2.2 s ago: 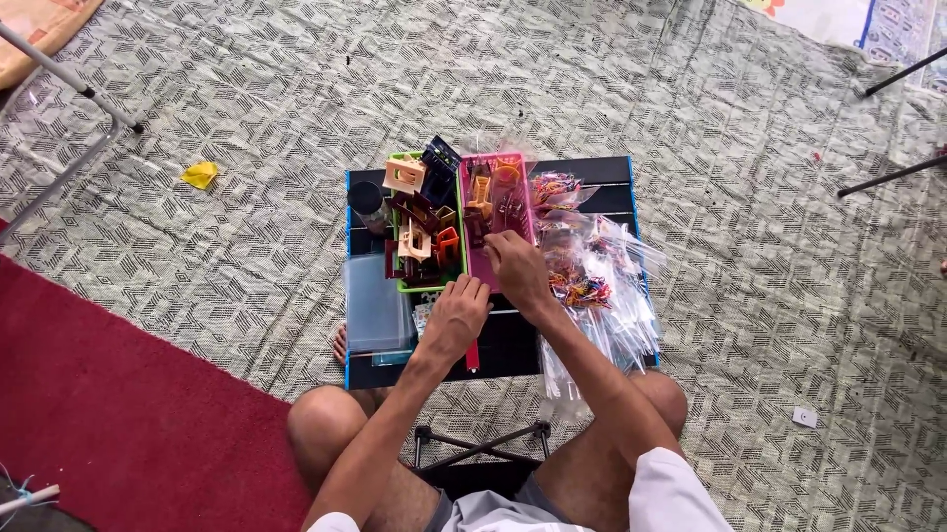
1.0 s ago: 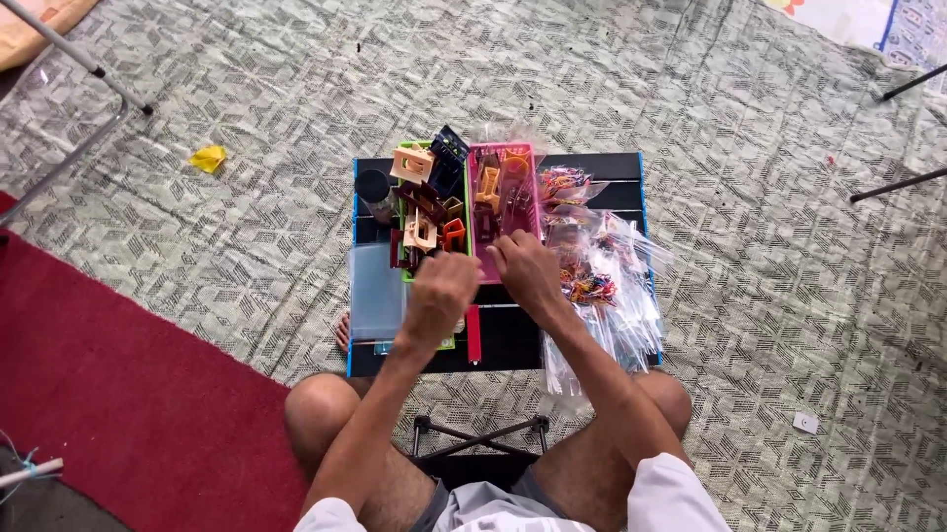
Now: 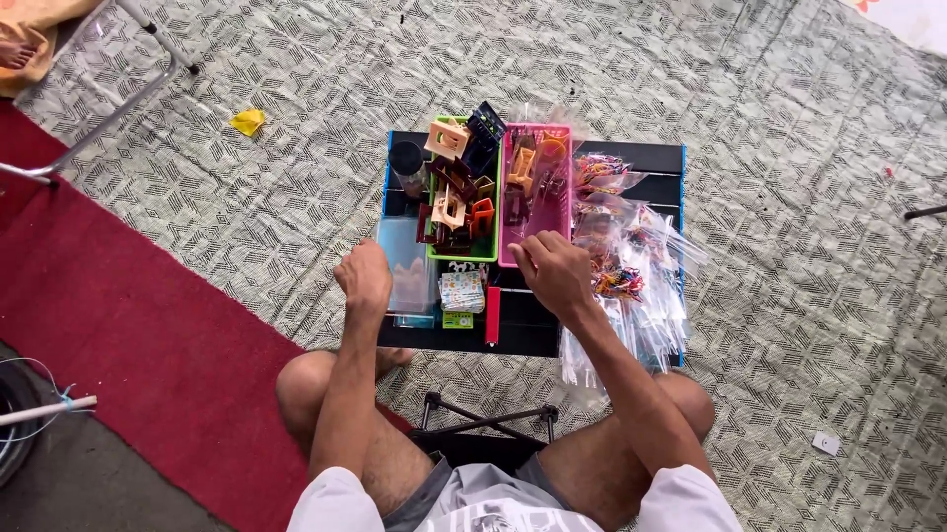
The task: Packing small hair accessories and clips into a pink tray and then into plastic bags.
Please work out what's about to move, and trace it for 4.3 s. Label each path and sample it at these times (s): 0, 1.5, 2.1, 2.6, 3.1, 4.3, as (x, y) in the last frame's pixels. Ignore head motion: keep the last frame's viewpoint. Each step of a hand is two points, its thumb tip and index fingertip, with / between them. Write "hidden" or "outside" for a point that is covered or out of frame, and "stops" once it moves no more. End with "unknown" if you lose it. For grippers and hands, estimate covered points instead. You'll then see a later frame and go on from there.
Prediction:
clear plastic bag: (407, 270) (403, 257) (416, 219) (483, 231) (523, 226) (527, 230)
left hand: (375, 262)/(374, 263) (366, 246)/(374, 251) (397, 209)/(401, 213) (477, 212)/(477, 208) (485, 214)/(492, 215) (521, 239)/(506, 244)
right hand: (514, 247)/(523, 255) (507, 252)/(517, 259) (498, 249)/(499, 242) (525, 249)/(524, 242) (555, 223)/(553, 218) (507, 244)/(512, 231)

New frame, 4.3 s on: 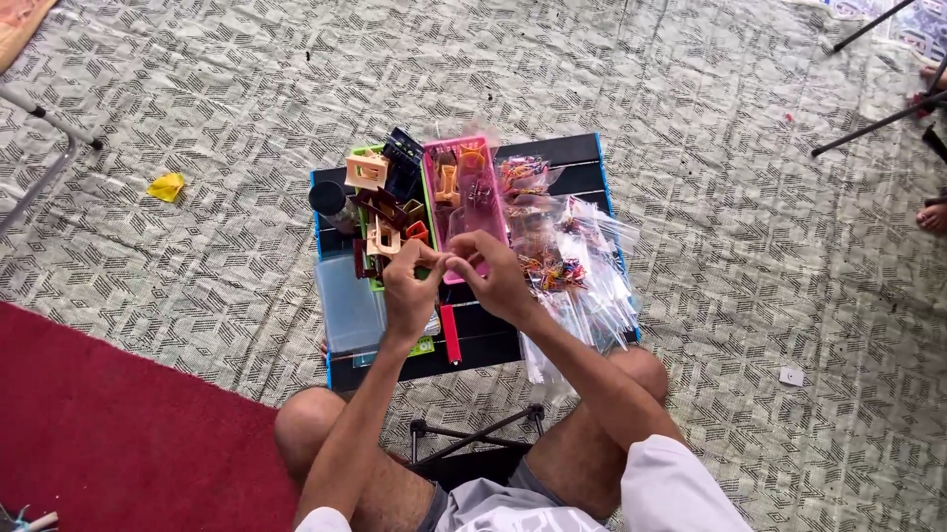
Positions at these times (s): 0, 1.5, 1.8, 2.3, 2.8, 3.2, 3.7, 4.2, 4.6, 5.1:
clear plastic bag: (457, 245) (465, 241) (457, 242) (452, 238) (456, 252) (459, 264) (466, 261) (459, 269) (469, 275) (470, 256)
left hand: (455, 255)/(442, 263) (450, 264)/(451, 267) (447, 263)/(444, 266) (488, 298)/(460, 246) (427, 264)/(427, 227) (442, 277)/(448, 243) (472, 304)/(462, 249) (463, 281)/(458, 284) (466, 284)/(462, 283) (456, 274)/(451, 256)
right hand: (443, 262)/(446, 248) (452, 256)/(454, 250) (459, 249)/(459, 248) (463, 251)/(466, 242) (493, 242)/(488, 230) (475, 291)/(442, 283) (473, 289)/(455, 276) (458, 310)/(456, 298) (459, 304)/(459, 300) (469, 288)/(461, 271)

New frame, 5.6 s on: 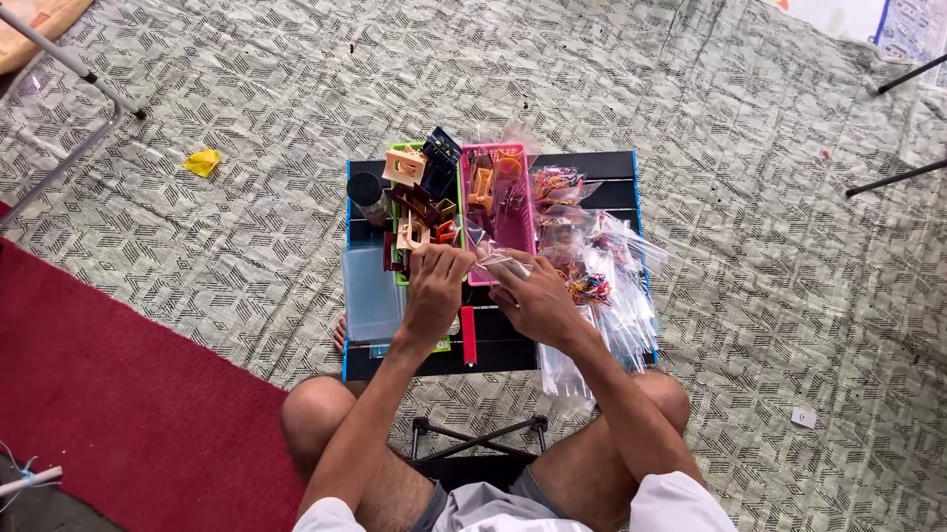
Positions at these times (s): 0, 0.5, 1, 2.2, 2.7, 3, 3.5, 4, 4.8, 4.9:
clear plastic bag: (493, 257) (495, 262) (493, 254) (477, 255) (482, 257) (475, 259) (467, 257) (481, 266) (483, 260) (477, 258)
left hand: (476, 267)/(475, 265) (469, 271)/(480, 270) (469, 274)/(470, 276) (476, 272)/(466, 272) (469, 269)/(463, 270) (444, 243)/(449, 238) (433, 244)/(426, 234) (485, 281)/(473, 271) (467, 272)/(464, 273) (468, 271)/(461, 262)
right hand: (493, 297)/(485, 275) (485, 310)/(474, 261) (476, 302)/(481, 245) (464, 325)/(470, 236) (467, 308)/(481, 234) (484, 306)/(476, 247) (480, 309)/(480, 242) (478, 311)/(470, 252) (477, 299)/(477, 241) (476, 302)/(476, 238)

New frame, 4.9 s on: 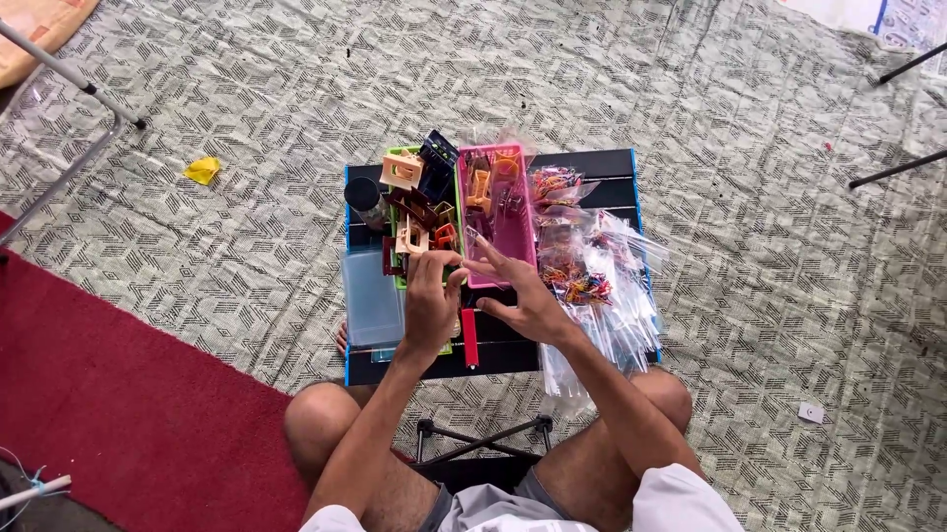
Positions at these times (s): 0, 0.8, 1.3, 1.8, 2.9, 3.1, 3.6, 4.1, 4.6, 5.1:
clear plastic bag: (476, 260) (466, 269) (376, 229) (404, 235) (447, 247) (445, 244) (446, 250) (448, 249) (454, 256) (457, 261)
orange hair claw clip: (444, 236) (444, 236) (444, 236) (441, 252) (501, 237) (490, 246) (482, 252) (486, 250) (483, 256) (486, 260)
left hand: (468, 273)/(461, 264) (483, 281)/(470, 250) (382, 242)/(356, 210) (403, 251)/(379, 216) (452, 266)/(439, 234) (450, 263)/(437, 233) (453, 267)/(441, 237) (454, 265)/(440, 238) (462, 272)/(445, 242) (462, 280)/(448, 247)
right hand: (476, 304)/(475, 239) (479, 303)/(468, 260) (468, 262)/(456, 247) (457, 252)/(449, 250) (530, 239)/(534, 230) (519, 249)/(522, 238) (509, 255)/(514, 242) (511, 254)/(516, 243) (506, 263)/(506, 254) (505, 268)/(501, 261)

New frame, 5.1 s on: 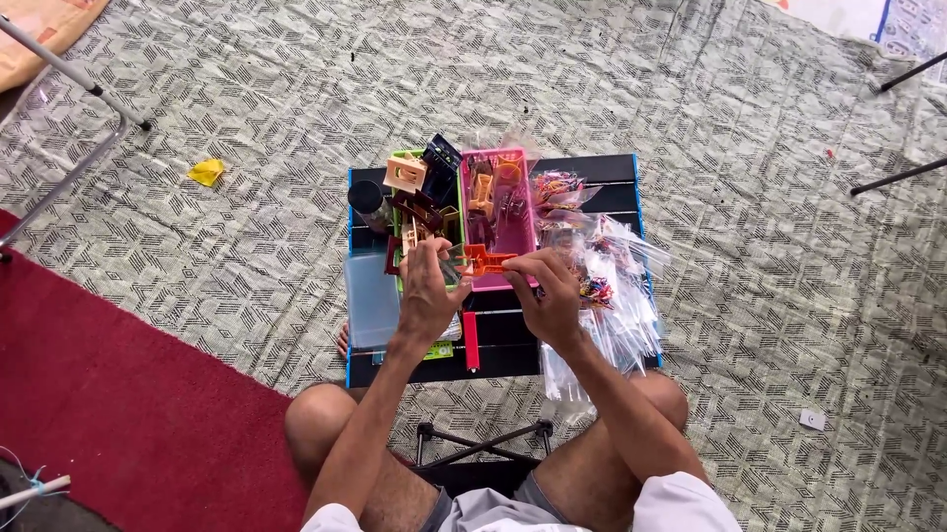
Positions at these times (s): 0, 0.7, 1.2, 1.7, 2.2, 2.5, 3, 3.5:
clear plastic bag: (459, 263) (467, 272) (482, 294) (485, 293) (486, 298) (499, 303) (488, 275) (485, 272)
orange hair claw clip: (487, 262) (487, 265) (493, 280) (495, 283) (493, 288) (502, 288) (491, 269) (486, 274)
left hand: (463, 282)/(449, 249) (493, 288)/(469, 259) (477, 267)/(490, 266) (477, 265)/(487, 273) (484, 271)/(491, 277) (506, 301)/(504, 269) (509, 300)/(496, 258) (500, 290)/(493, 256)

